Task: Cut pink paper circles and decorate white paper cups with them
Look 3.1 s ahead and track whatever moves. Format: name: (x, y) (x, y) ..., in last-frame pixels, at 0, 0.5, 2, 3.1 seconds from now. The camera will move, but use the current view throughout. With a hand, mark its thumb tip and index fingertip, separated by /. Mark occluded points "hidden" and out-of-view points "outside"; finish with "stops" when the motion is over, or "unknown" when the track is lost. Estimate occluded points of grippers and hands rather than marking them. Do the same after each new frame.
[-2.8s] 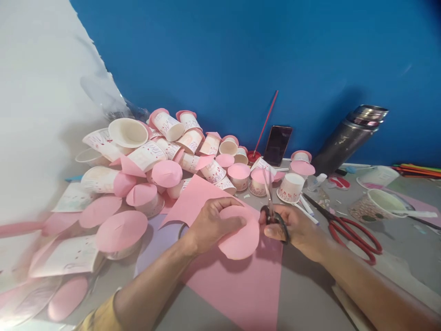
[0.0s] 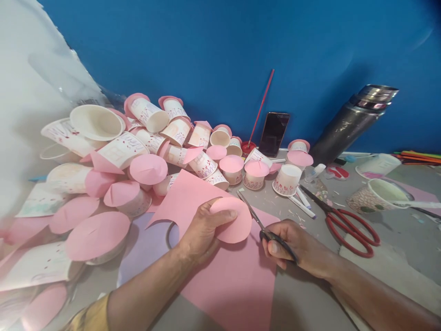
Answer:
pink paper circle: (232, 220) (232, 220) (248, 220) (236, 225)
black-handled scissors: (265, 231) (265, 231) (282, 211) (268, 232)
left hand: (242, 213)/(240, 206) (242, 214)/(240, 206) (246, 216)/(244, 217) (241, 215)/(230, 216)
right hand: (267, 245)/(277, 261) (263, 245)/(279, 263) (261, 228)/(266, 225) (269, 246)/(279, 260)

